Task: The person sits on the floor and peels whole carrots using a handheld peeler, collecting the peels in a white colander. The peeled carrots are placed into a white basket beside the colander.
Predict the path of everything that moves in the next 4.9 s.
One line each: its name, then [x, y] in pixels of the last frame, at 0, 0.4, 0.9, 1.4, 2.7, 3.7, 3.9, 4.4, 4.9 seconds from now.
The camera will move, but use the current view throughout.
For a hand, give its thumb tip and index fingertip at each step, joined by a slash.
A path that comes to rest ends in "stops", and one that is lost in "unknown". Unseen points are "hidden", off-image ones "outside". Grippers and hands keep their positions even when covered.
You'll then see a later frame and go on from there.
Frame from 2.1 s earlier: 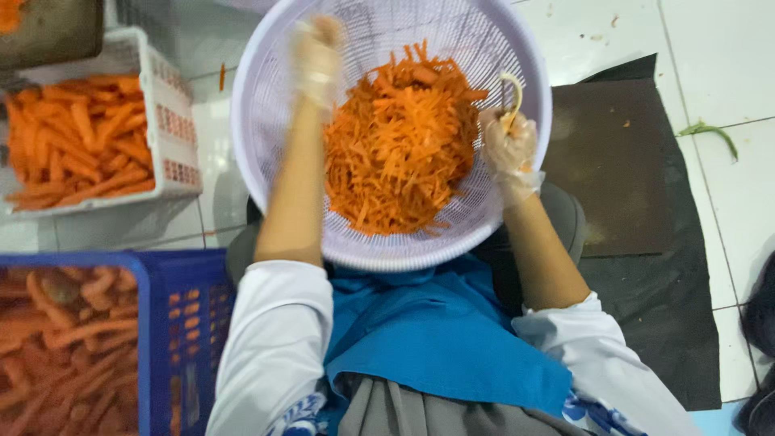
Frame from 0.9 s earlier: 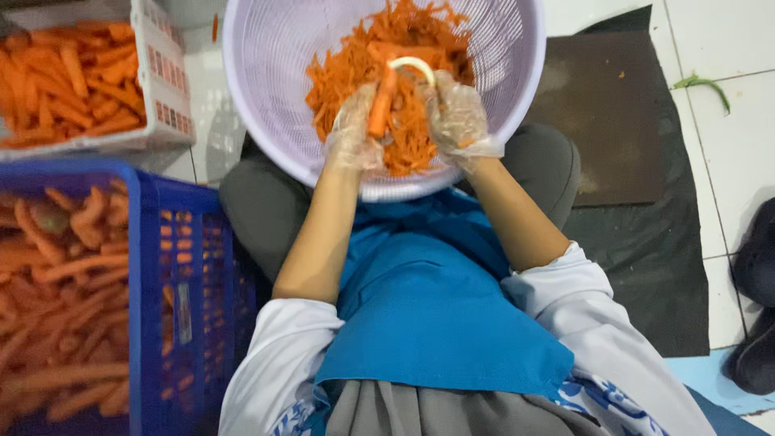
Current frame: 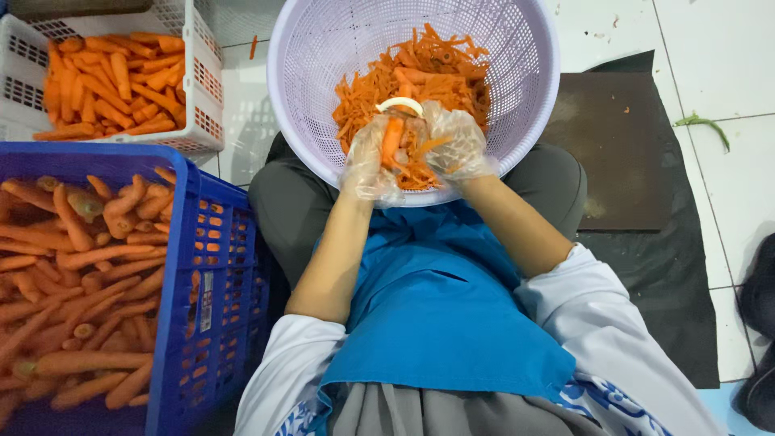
white handheld peeler: [406, 108] [404, 98] [391, 114] [433, 57] [393, 107] [389, 83] [440, 63] [414, 66] [456, 55]
short slim carrot: [395, 131] [389, 132] [392, 120] [388, 113] [387, 118] [378, 120] [386, 118] [392, 119] [396, 101]
left hand: [382, 119]/[396, 118] [374, 119]/[388, 119] [376, 109]/[395, 111] [367, 107]/[385, 110] [367, 105]/[388, 109] [363, 107]/[383, 114] [363, 111]/[397, 118] [375, 114]/[403, 121] [388, 100]/[392, 98]
right hand: [414, 126]/[425, 121] [418, 109]/[429, 111] [407, 121]/[419, 120] [434, 90]/[441, 94] [410, 113]/[417, 111] [403, 97]/[416, 90] [434, 69]/[447, 82] [425, 86]/[435, 86] [426, 80]/[427, 80]

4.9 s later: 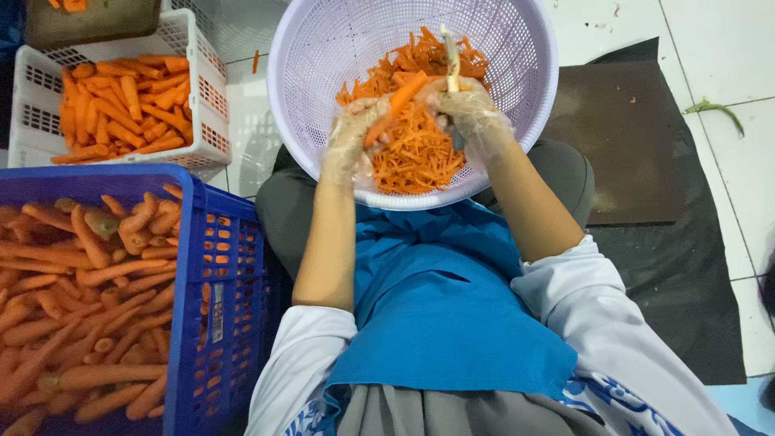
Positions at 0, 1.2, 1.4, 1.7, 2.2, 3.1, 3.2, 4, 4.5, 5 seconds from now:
white handheld peeler: [452, 61] [441, 68] [420, 78] [431, 74] [408, 87] [451, 68] [431, 67] [398, 116] [434, 67] [451, 53]
short slim carrot: [395, 109] [400, 129] [393, 124] [398, 129] [395, 127] [389, 116] [389, 115] [391, 122] [390, 119] [395, 125]
left hand: [387, 108]/[391, 106] [383, 106]/[406, 100] [379, 103]/[400, 108] [380, 111]/[404, 118] [379, 109]/[402, 114] [370, 105]/[400, 108] [369, 103]/[396, 106] [374, 109]/[403, 116] [375, 107]/[399, 110] [380, 114]/[404, 118]
right hand: [423, 86]/[424, 87] [443, 79]/[457, 88] [430, 101]/[441, 101] [439, 86]/[449, 94] [421, 101]/[431, 100] [450, 79]/[462, 86] [430, 97]/[444, 98] [411, 124]/[421, 116] [438, 94]/[447, 98] [448, 82]/[454, 92]

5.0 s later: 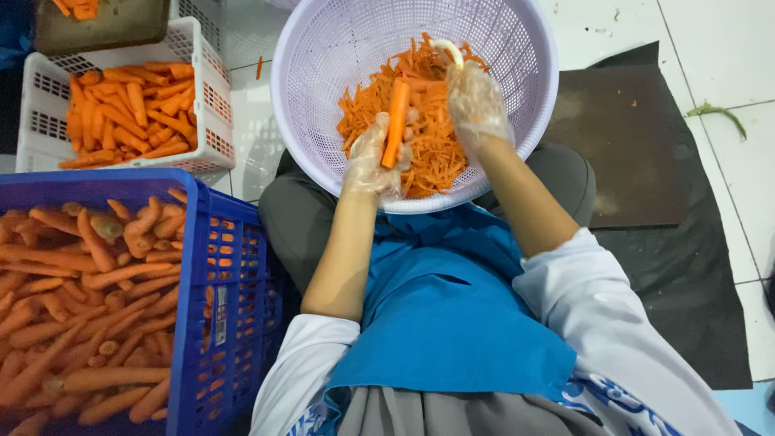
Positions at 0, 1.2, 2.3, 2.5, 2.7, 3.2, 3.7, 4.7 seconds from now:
white handheld peeler: [451, 52] [458, 48] [458, 59] [461, 58] [459, 64] [485, 68] [516, 79] [440, 65]
short slim carrot: [395, 124] [393, 118] [411, 108] [414, 113] [416, 119] [277, 108] [144, 97] [144, 97]
long tapered carrot: [426, 86] [426, 86] [426, 86] [426, 86] [426, 86] [426, 86] [418, 88] [402, 93]
left hand: [380, 113]/[403, 117] [376, 110]/[405, 108] [407, 116]/[409, 108] [416, 127]/[410, 110] [410, 131]/[412, 125] [251, 67]/[256, 71] [409, 96]/[408, 83] [382, 88]/[397, 96]
right hand: [447, 81]/[454, 90] [452, 70]/[459, 73] [432, 80]/[431, 90] [427, 86]/[430, 87] [438, 81]/[436, 94] [463, 72]/[457, 90] [490, 80]/[478, 99] [445, 91]/[447, 90]

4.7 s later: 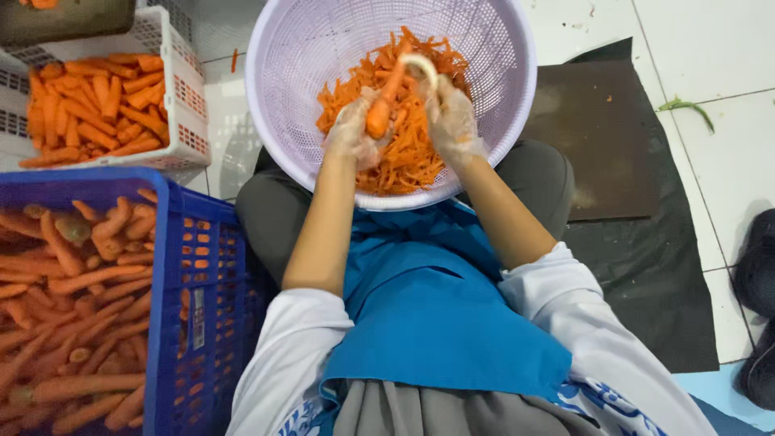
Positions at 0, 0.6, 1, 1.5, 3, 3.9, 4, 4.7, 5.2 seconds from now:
white handheld peeler: [423, 68] [446, 52] [401, 84] [379, 122] [398, 68] [388, 79] [371, 110] [381, 96] [399, 67]
long tapered carrot: [386, 97] [383, 131] [379, 135] [369, 128] [371, 137] [363, 123] [367, 123] [365, 139] [366, 133]
left hand: [365, 91]/[379, 99] [363, 132]/[385, 135] [359, 133]/[386, 135] [357, 129]/[376, 123] [353, 133]/[374, 131] [346, 119]/[367, 117] [349, 122]/[370, 115] [346, 131]/[379, 127] [351, 128]/[368, 126]
right hand: [428, 94]/[430, 93] [441, 74]/[447, 79] [411, 99]/[424, 103] [393, 128]/[403, 124] [412, 89]/[418, 95] [401, 104]/[406, 104] [386, 116]/[395, 113] [394, 103]/[403, 103] [390, 100]/[396, 97]

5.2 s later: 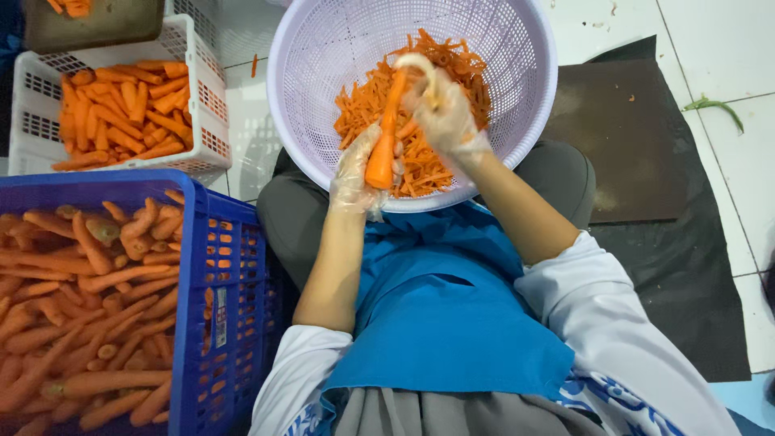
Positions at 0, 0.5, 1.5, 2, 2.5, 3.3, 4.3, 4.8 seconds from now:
white handheld peeler: [420, 67] [455, 64] [456, 68] [439, 94] [416, 87] [455, 47] [434, 88] [418, 107]
long tapered carrot: [387, 133] [402, 141] [407, 134] [389, 111] [399, 145] [389, 139] [395, 159] [399, 154]
left hand: [371, 128]/[387, 126] [393, 133]/[411, 124] [373, 132]/[394, 132] [382, 95]/[396, 102] [381, 126]/[407, 127] [367, 138]/[401, 131] [369, 151]/[406, 149] [381, 139]/[412, 145]
right hand: [410, 100]/[416, 96] [436, 75]/[433, 95] [443, 79]/[436, 104] [426, 116]/[424, 110] [424, 99]/[433, 94] [455, 76]/[458, 79] [437, 94]/[451, 103] [425, 114]/[446, 121]

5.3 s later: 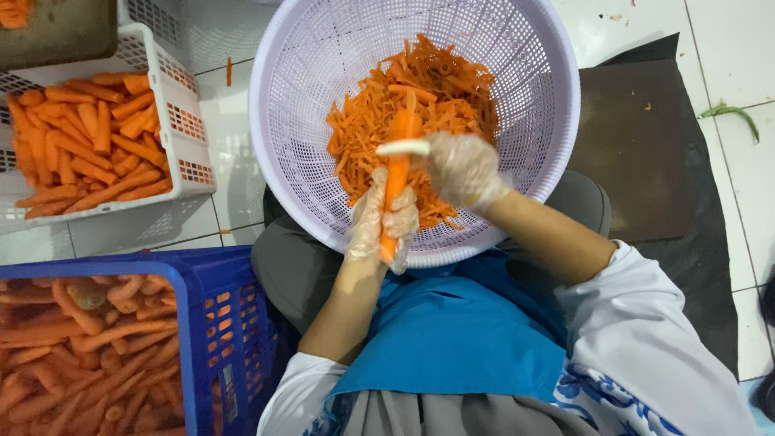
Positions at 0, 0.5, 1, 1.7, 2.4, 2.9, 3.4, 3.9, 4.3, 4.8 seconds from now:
white handheld peeler: [408, 148] [396, 175] [426, 114] [410, 116] [410, 128] [393, 177] [420, 118] [457, 71] [415, 120] [445, 112]
left hand: [372, 175]/[399, 177] [374, 168]/[403, 167] [374, 163]/[405, 164] [370, 173]/[414, 167] [375, 177]/[408, 185] [376, 177]/[405, 191] [372, 166]/[406, 164] [367, 170]/[388, 214] [368, 175]/[401, 185] [413, 200]/[424, 192]
right hand: [413, 151]/[437, 152] [414, 165]/[423, 160] [436, 131]/[430, 123] [429, 124]/[445, 113] [417, 136]/[437, 130] [406, 179]/[420, 164] [431, 133]/[430, 128] [457, 98]/[467, 99] [429, 134]/[439, 123] [441, 141]/[440, 136]

